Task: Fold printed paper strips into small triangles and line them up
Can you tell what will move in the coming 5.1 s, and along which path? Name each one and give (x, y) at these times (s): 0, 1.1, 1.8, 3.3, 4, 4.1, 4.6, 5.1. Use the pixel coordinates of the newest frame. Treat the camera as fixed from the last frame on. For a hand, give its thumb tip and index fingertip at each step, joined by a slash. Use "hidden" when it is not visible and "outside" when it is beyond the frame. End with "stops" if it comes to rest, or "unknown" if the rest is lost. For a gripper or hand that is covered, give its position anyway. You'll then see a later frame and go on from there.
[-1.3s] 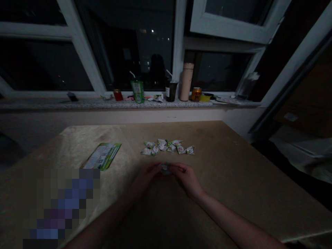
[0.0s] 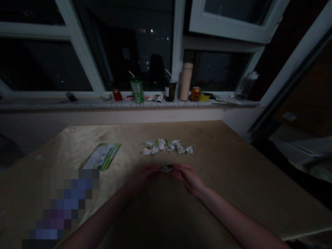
folded green-white paper triangle: (165, 169) (166, 169) (168, 166) (187, 141) stops
right hand: (173, 165)/(171, 168) (174, 165)/(173, 168) (177, 161)/(176, 166) (195, 139)/(193, 141) stops

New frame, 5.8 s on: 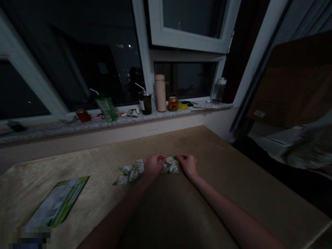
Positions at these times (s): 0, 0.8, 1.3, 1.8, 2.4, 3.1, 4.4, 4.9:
left hand: (166, 158)/(163, 154) (158, 165)/(159, 162) (144, 182)/(149, 177) (118, 200)/(126, 194) (98, 207)/(106, 201) (78, 210)/(86, 199) (70, 218)/(62, 210) (70, 218)/(66, 209)
right hand: (177, 155)/(176, 158) (184, 153)/(181, 152) (172, 165)/(168, 165) (161, 180)/(157, 181) (145, 190)/(141, 193) (114, 202)/(109, 202) (68, 230)/(67, 212) (69, 238)/(72, 218)

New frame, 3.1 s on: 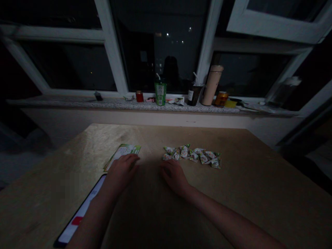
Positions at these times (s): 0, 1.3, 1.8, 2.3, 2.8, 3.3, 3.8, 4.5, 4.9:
green-white printed paper sheet: (123, 154) (124, 158) (125, 160) (140, 172) (161, 177) (182, 183) (192, 192) (199, 200) (199, 198)
folded green-white paper triangle: (167, 157) (167, 157) (167, 157) (167, 157) (169, 158) (172, 159) stops
left hand: (137, 165)/(140, 159) (129, 169)/(123, 162) (129, 169)/(125, 162) (140, 166)/(141, 156) (163, 192)/(167, 173) (176, 209)/(182, 182) (181, 216)/(190, 192) (182, 227)/(194, 200) (182, 215)/(192, 197)
right hand: (162, 169)/(158, 168) (128, 176)/(127, 164) (131, 181)/(130, 169) (143, 192)/(139, 175) (167, 200)/(161, 182) (191, 208)/(182, 186) (202, 221)/(192, 197) (212, 238)/(198, 199) (211, 237)/(197, 198)

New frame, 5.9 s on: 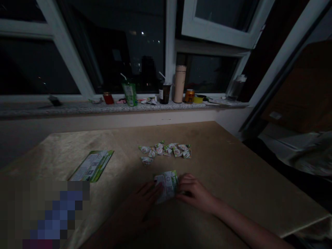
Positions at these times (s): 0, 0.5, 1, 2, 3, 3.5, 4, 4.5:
green-white printed paper sheet: (166, 187) (165, 185) (164, 182) (166, 181) stops
left hand: (157, 221)/(164, 188) (155, 217)/(161, 189) (153, 209)/(153, 179) (162, 222)/(166, 186) (163, 220)/(167, 187) (164, 222)/(167, 187) unknown
right hand: (175, 198)/(177, 198) (169, 179)/(171, 185) (170, 173)/(171, 176) (172, 172)/(168, 168) (172, 173)/(168, 168) (171, 172)/(168, 167) (172, 176)/(171, 166) (171, 205)/(166, 185)

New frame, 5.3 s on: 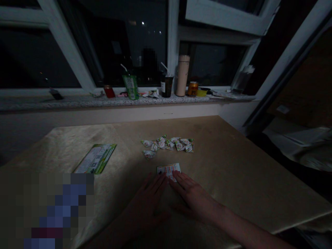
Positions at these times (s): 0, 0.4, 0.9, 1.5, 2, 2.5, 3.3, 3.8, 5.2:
green-white printed paper sheet: (169, 172) (169, 172) (169, 172) (168, 172) (169, 171) (169, 171) (168, 173) (171, 174) (169, 180)
left hand: (168, 214)/(169, 180) (169, 221)/(172, 185) (169, 223)/(169, 185) (171, 220)/(170, 185) (172, 221)/(170, 185) (170, 216)/(169, 186) (170, 218)/(169, 186) (165, 206)/(169, 184) (166, 197)/(173, 188)
right hand: (175, 208)/(169, 181) (176, 207)/(168, 181) (177, 205)/(168, 181) (176, 208)/(170, 180) (178, 209)/(169, 181) (176, 208)/(168, 183) (181, 200)/(172, 182) (181, 201)/(173, 190) (178, 198)/(171, 194)

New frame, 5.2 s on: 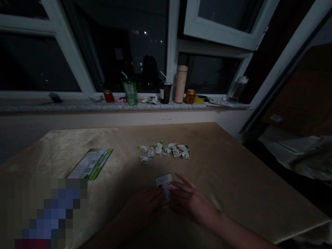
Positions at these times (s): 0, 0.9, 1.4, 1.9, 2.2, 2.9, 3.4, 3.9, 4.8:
green-white printed paper sheet: (164, 188) (166, 181) (165, 179) stops
left hand: (161, 206)/(168, 197) (154, 192)/(160, 177) (161, 217)/(166, 185) (163, 218)/(166, 185) stops
right hand: (173, 207)/(166, 203) (168, 181)/(168, 184) (166, 177)/(169, 180) (166, 176)/(168, 176) (166, 175)/(167, 176) (166, 175)/(167, 175) (166, 176)/(166, 175) (166, 176)/(167, 175) (172, 204)/(165, 185)

